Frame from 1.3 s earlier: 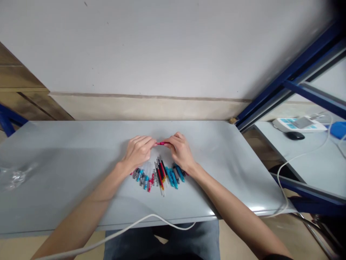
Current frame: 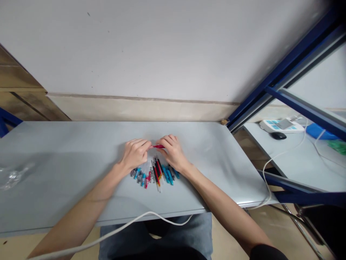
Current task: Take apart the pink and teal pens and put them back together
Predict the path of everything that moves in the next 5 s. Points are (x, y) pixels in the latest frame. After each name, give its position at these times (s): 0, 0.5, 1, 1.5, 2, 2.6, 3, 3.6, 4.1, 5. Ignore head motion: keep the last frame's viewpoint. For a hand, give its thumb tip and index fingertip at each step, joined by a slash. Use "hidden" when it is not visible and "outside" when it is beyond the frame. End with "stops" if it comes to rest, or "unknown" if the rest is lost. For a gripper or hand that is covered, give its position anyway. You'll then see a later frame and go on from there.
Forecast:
pink pen grip section: (160, 147) (163, 144) (162, 143) (164, 142) hidden hidden hidden hidden hidden (179, 143)
clear pen barrel with pink clip: (151, 147) (151, 145) (147, 142) (144, 139) (140, 136) stops
red ink refill: hidden (156, 145) (158, 142) (153, 140) (148, 136) stops
left hand: (144, 147)/(149, 150) (145, 146)/(151, 147) (145, 146)/(159, 143) (144, 141)/(147, 144) (140, 136)/(142, 139) stops
right hand: (157, 148)/(154, 144) (164, 144)/(159, 147) (161, 144)/(158, 145) (164, 141)/(162, 144) (161, 148)/(160, 151) (161, 155)/(163, 158) (159, 155)/(163, 158) (158, 162)/(155, 170) (155, 168)/(153, 176) (174, 144)/(172, 146)

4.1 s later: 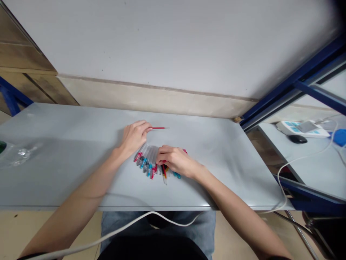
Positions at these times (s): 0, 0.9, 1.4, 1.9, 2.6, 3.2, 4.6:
pink pen grip section: hidden (189, 137) (193, 156) (188, 156) stops
clear pen barrel with pink clip: (149, 129) (148, 128) (149, 130) (150, 131) (154, 135) (149, 133) (138, 150)
red ink refill: (158, 128) (157, 126) (158, 127) (162, 125) (178, 143) (172, 151) hidden
left hand: (149, 128)/(152, 130) (149, 127)/(152, 129) (150, 129)/(152, 131) (156, 130)/(157, 132) (157, 134)/(158, 134) (155, 131)/(154, 131) (133, 115)/(135, 108)
right hand: (162, 160)/(160, 167) (184, 137)/(181, 139) (195, 147)/(192, 149) (188, 137)/(184, 139) (182, 129)/(180, 138) (169, 143)/(175, 152) (194, 128)/(195, 121)

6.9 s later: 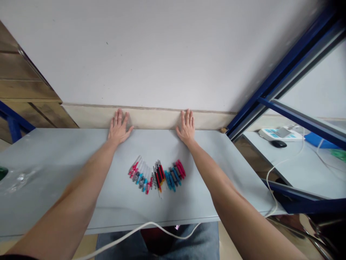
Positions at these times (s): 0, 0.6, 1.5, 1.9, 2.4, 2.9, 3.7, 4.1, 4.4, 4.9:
left hand: (133, 127)/(127, 113) (133, 127)/(127, 114) (133, 128)/(127, 114) (128, 126)/(127, 114) (126, 129)/(127, 116) (140, 154)/(137, 159) (141, 152)/(136, 157) (142, 152)/(137, 156) (142, 152)/(139, 154) (144, 148)/(143, 149)
right hand: (178, 127)/(184, 111) (172, 130)/(182, 116) (172, 130)/(182, 117) (177, 132)/(182, 117) (184, 131)/(179, 126) (160, 164)/(166, 163) (159, 159)/(164, 163) (160, 155)/(162, 158) (162, 155)/(162, 158) (167, 140)/(169, 149)

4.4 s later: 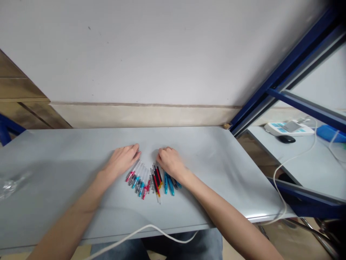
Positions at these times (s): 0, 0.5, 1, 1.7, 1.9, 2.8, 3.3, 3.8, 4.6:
red ink refill: hidden (166, 152) (159, 145) (149, 151) (150, 150) (146, 148) (146, 149) (147, 148) (148, 152)
small metal pen spring: hidden hidden hidden hidden hidden hidden (150, 178) (160, 148) (158, 151)
left hand: (139, 152)/(136, 154) (141, 149)/(140, 150) (146, 152)/(147, 151) (144, 152)/(148, 153) (147, 153)/(149, 154) (144, 149)/(145, 152) (144, 150)/(145, 152) (145, 150)/(146, 153) (146, 152)/(148, 155)
right hand: (160, 155)/(160, 158) (165, 140)/(167, 150) (168, 138)/(165, 143) (153, 150)/(154, 155) (152, 150)/(156, 157) (151, 182)/(150, 178) (152, 174)/(150, 180) (163, 149)/(160, 149) (161, 150)/(160, 149)

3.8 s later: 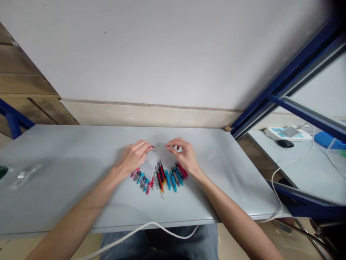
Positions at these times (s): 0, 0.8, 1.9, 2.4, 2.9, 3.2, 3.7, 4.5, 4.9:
pink pen grip section: (184, 171) (184, 171) (184, 171) (184, 171) (184, 171) (185, 169) (175, 140) (165, 143) (162, 144)
clear pen barrel with pink clip: (149, 148) (151, 151) (143, 153) (142, 154) (141, 153) (142, 154) (141, 154) (154, 152) (153, 152)
small metal pen spring: (165, 147) (163, 149) (160, 153) hidden hidden hidden hidden hidden hidden
left hand: (150, 148)/(151, 151) (152, 150)/(153, 152) (159, 155)/(157, 158) (156, 155)/(159, 154) (151, 152)/(157, 151) (152, 153)/(157, 155) (154, 154)/(157, 154) stops
right hand: (168, 147)/(165, 147) (166, 149)/(165, 148) (160, 154)/(159, 153) (162, 153)/(160, 151) (181, 168)/(178, 146) (187, 179)/(180, 157) (180, 131)/(177, 144) (171, 141)/(168, 146) (168, 145)/(166, 148)

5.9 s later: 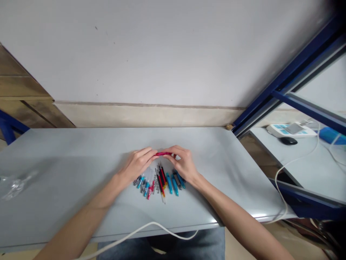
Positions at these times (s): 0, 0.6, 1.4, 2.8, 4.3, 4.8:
pink pen grip section: (165, 154) (166, 154) (163, 155) (165, 153) (172, 147) (172, 147)
clear pen barrel with pink clip: (154, 155) (155, 156) (155, 155) (154, 153) (156, 146) (156, 146)
left hand: (156, 156)/(157, 155) (156, 157)/(157, 156) (155, 156)/(157, 155) (154, 153)/(155, 152) (143, 156)/(135, 162) (147, 154)/(141, 159)
right hand: (166, 154)/(160, 154) (163, 155)/(162, 155) (164, 153)/(167, 159) (165, 149)/(169, 160) (162, 160)/(167, 165) (164, 158)/(166, 164)

